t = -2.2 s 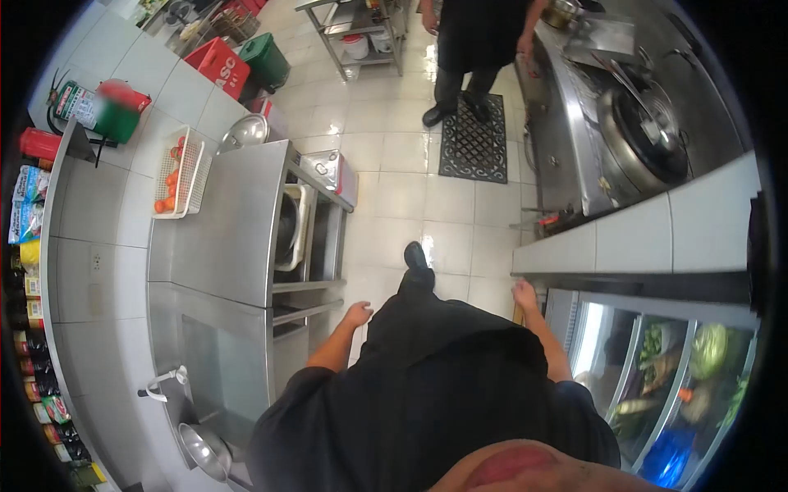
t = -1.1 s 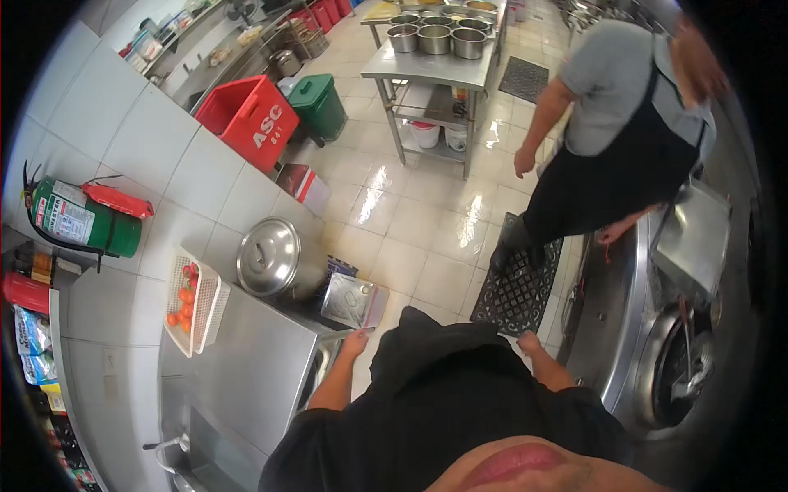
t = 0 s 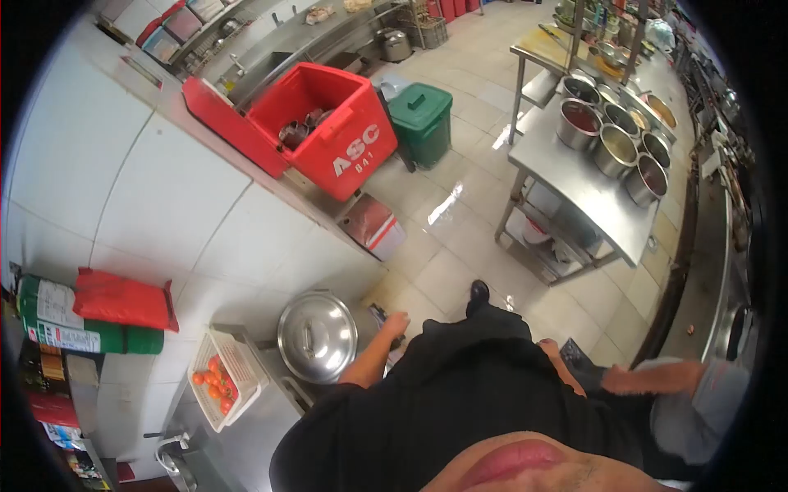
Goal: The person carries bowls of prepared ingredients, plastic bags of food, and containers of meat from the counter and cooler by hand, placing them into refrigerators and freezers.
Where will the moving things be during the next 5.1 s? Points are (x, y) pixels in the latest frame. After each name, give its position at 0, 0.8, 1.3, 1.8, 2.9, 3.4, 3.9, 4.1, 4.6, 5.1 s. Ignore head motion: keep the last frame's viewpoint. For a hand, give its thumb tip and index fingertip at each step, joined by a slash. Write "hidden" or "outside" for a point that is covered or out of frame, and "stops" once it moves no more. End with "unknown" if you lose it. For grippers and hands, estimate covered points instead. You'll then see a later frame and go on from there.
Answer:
left hand: (408, 320)/(406, 314) (400, 266)/(396, 266) (387, 153)/(386, 154) (402, 140)/(401, 143) (437, 69)/(435, 72) (422, 67)/(419, 70) (421, 57)/(419, 61) (415, 45)/(412, 48) (403, 44)/(402, 47) (379, 49)/(377, 53)
right hand: (538, 344)/(538, 342) (505, 138)/(505, 132) (504, 122)/(505, 118) (505, 72)/(506, 70) (516, 34)/(516, 33) (513, 45)/(510, 40) (518, 64)/(518, 65) (507, 60)/(508, 63) (438, 5)/(437, 5) (398, 2)/(397, 2)

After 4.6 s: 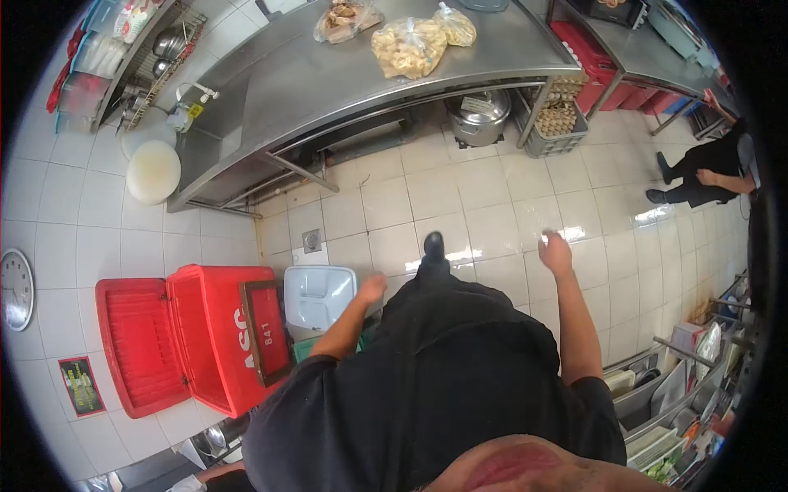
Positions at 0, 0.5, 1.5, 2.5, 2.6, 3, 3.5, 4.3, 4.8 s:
clear plastic bag of meat pieces: (345, 20) (345, 20) (345, 20) (345, 20) (340, 25) (340, 27) (336, 18) (328, 3) (334, 10)
large plastic bag of pale food chunks: (408, 48) (408, 48) (396, 39) (440, 21) stops
left hand: (385, 283)/(384, 279) (364, 229)/(363, 227) (353, 141)/(352, 140) (306, 43)/(301, 48) (309, 40)/(301, 45) (311, 35)/(305, 39) (300, 21)/(302, 22) (283, 1)/(280, 2) outside
right hand: (542, 243)/(546, 233) (465, 171)/(467, 162) (410, 27)/(410, 21) (355, 4)/outside (361, 4)/(367, 2) outside outside outside outside

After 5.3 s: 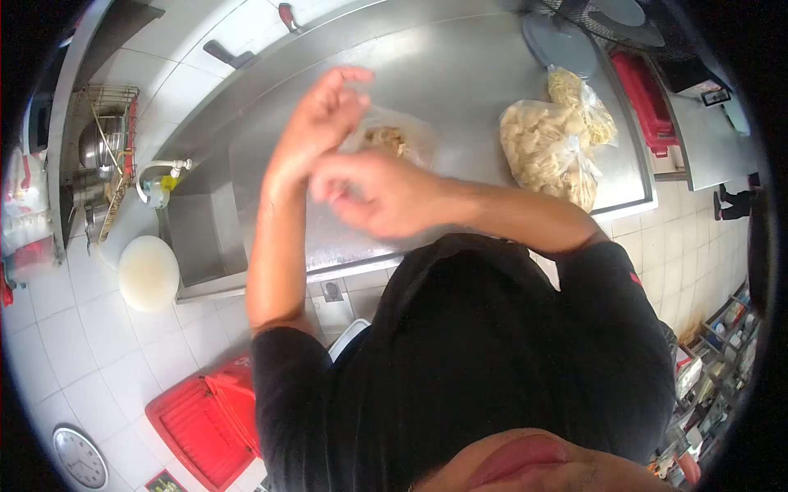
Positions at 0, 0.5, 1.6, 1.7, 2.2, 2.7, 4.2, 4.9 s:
clear plastic bag of meat pieces: (392, 140) (387, 175) (384, 189) (381, 186) (388, 188) (424, 199) (402, 169) (392, 200)
left hand: (361, 98)/(365, 82) (338, 203)/(329, 183) (375, 200)/(374, 196) (372, 198)/(376, 200) (396, 226)/(389, 215) (396, 249)/(396, 249) (367, 194)/(366, 188) (371, 208)/(375, 210)
right hand: (341, 204)/(328, 198) (462, 213)/(463, 210) (384, 181)/(386, 178) (393, 212)/(392, 212) (465, 162)/(462, 148) (514, 133)/(511, 123) (312, 244)/(271, 211) (389, 187)/(378, 175)

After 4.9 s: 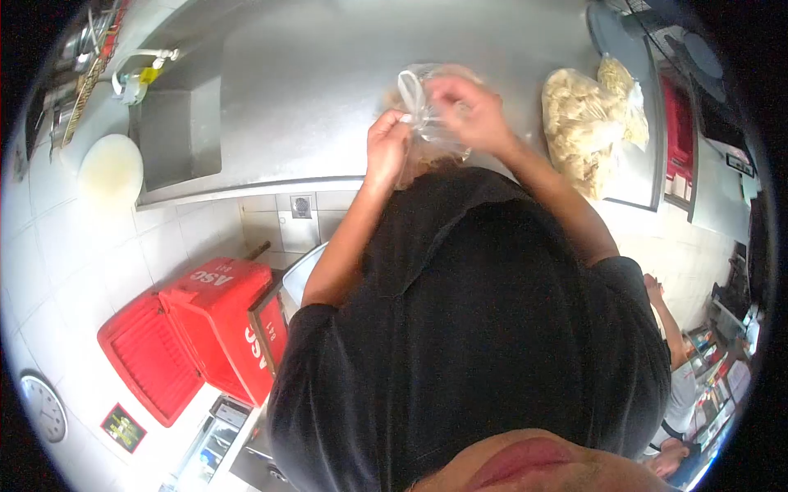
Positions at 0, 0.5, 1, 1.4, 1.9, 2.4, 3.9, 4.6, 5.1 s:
clear plastic bag of meat pieces: (428, 121) (443, 104) (429, 113) (438, 108) (433, 119) (446, 121) (455, 365) (436, 419) (407, 440)
large plastic bag of pale food chunks: (581, 132) (581, 132) (581, 132) (581, 132) (581, 132) (556, 118) (464, 258) (369, 347) (355, 415)
small plastic bag of yellow noodles: (624, 101) (624, 101) (624, 101) (601, 75) (650, 120) (596, 138) (515, 372) (401, 429) (384, 476)
left hand: (409, 123)/(414, 126) (393, 133)/(402, 129) (393, 135)/(391, 128) (419, 137)/(410, 107) (423, 132)/(414, 101) (439, 129)/(436, 104) (452, 366)/(443, 365) (442, 424)/(435, 424) (407, 443)/(405, 440)
right hand: (443, 104)/(433, 89) (413, 139)/(406, 132) (451, 106)/(451, 102) (607, 86)/(627, 72) (664, 129)/(667, 129) (612, 135)/(627, 126) (523, 246)/(511, 241) (387, 355)/(378, 355) (379, 422)/(373, 423)

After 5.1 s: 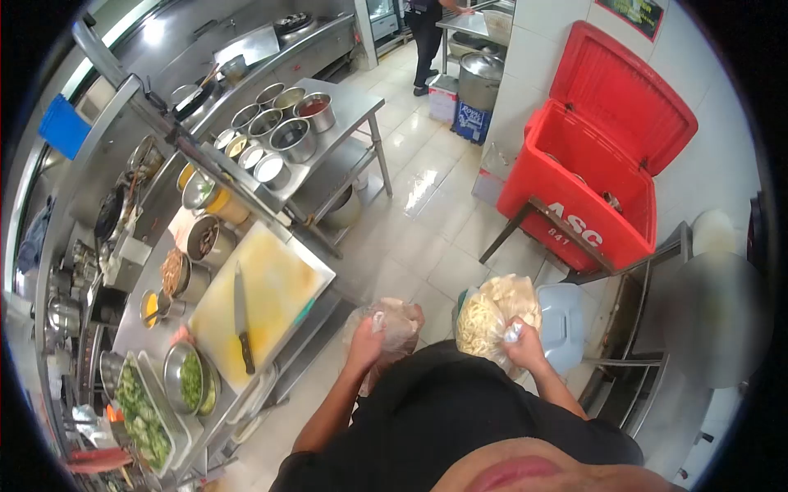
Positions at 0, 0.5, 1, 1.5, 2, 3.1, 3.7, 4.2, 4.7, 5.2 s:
clear plastic bag of meat pieces: (389, 330) (382, 240) (401, 142) (407, 92) (415, 71) (381, 38) (371, 19) (365, 19) (359, 12) (367, 5)
large plastic bag of pale food chunks: (513, 301) (514, 230) (487, 128) (485, 89) (479, 66) (440, 26) (424, 6) (412, 3) outside outside
small plastic bag of yellow noodles: (483, 326) (472, 239) (457, 141) (455, 92) (456, 68) (425, 32) (413, 12) (401, 9) (391, 2) outside
left hand: (382, 326)/(382, 322) (376, 240)/(379, 236) (397, 144)/(399, 141) (407, 92)/(409, 91) (410, 70)/(412, 70) (375, 36)/(376, 36) (366, 17)/(365, 17) (359, 18)/(358, 18) (354, 11)/(354, 10) (362, 2)/(362, 3)
right hand: (505, 341)/(509, 331) (492, 255)/(494, 245) (478, 146)/(477, 139) (468, 101)/(469, 96) (467, 74)/(468, 70) (434, 32)/(435, 29) (419, 10)/(420, 9) (408, 5)/(408, 4) outside outside

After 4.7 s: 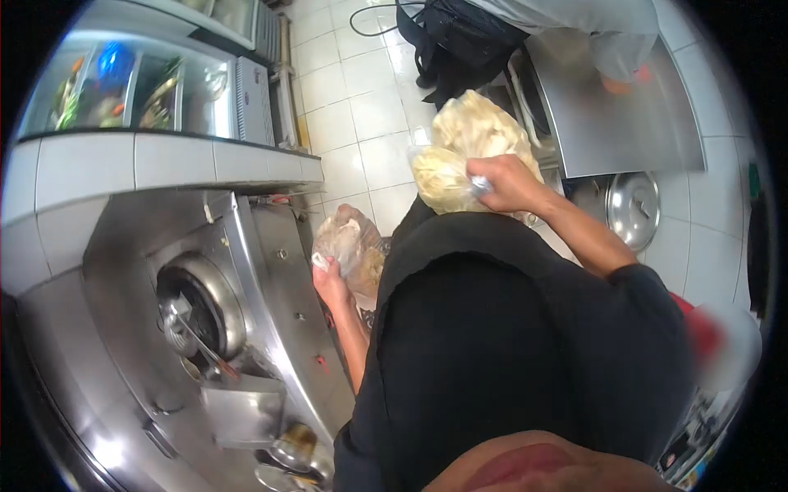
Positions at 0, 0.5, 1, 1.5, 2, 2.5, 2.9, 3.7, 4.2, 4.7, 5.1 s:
clear plastic bag of meat pieces: (351, 250) (300, 171) (265, 103) (246, 40) outside outside outside outside outside outside outside
large plastic bag of pale food chunks: (483, 133) (369, 53) (338, 1) outside outside outside hidden outside hidden hidden hidden
small plastic bag of yellow noodles: (442, 176) (339, 100) (318, 34) outside outside outside hidden outside hidden hidden hidden
left hand: (334, 260)/(331, 255) (281, 181)/(278, 176) (246, 109)/(245, 105) (234, 40)/(236, 38) outside outside outside outside outside outside outside
right hand: (485, 191)/(478, 181) (368, 72)/(359, 66) (336, 16)/(331, 12) outside outside outside unknown

